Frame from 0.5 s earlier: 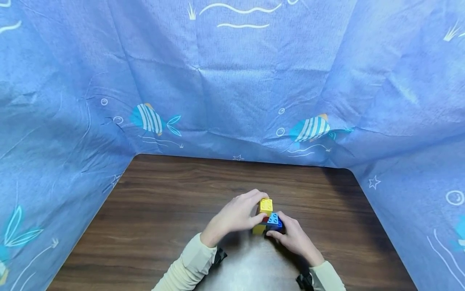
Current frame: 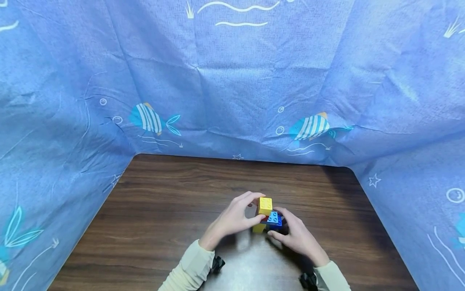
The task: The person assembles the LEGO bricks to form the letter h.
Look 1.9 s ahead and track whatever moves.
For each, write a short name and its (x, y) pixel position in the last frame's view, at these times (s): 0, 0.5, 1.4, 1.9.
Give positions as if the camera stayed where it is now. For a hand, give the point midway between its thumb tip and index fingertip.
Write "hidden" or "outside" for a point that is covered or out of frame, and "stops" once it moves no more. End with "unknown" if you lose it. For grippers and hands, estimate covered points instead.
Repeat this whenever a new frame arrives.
multicolored LEGO brick assembly: (267, 218) (266, 218) (257, 214) (243, 213)
left hand: (265, 208) (260, 218) (251, 213) (237, 211)
right hand: (271, 222) (277, 223) (268, 219) (256, 217)

